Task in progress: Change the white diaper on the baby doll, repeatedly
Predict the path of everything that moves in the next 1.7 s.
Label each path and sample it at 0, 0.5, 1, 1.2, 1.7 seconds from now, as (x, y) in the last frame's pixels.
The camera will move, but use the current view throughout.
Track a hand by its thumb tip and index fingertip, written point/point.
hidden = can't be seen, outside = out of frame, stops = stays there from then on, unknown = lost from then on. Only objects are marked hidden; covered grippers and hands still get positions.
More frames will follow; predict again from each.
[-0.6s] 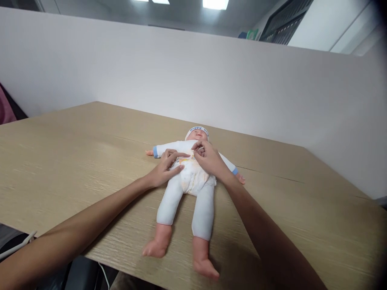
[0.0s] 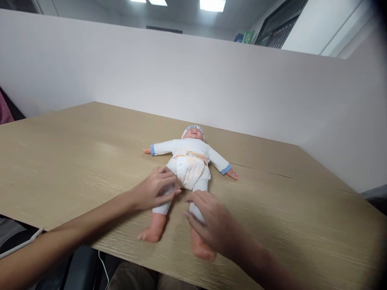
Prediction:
left hand: (178, 192)/(178, 193) (186, 182)/(174, 184) (180, 182)/(177, 182) (179, 182)/(175, 182) (180, 183)/(176, 177)
right hand: (189, 211)/(187, 209) (191, 188)/(194, 192) (191, 195)/(190, 187) (190, 198)/(189, 187) (189, 187)/(197, 179)

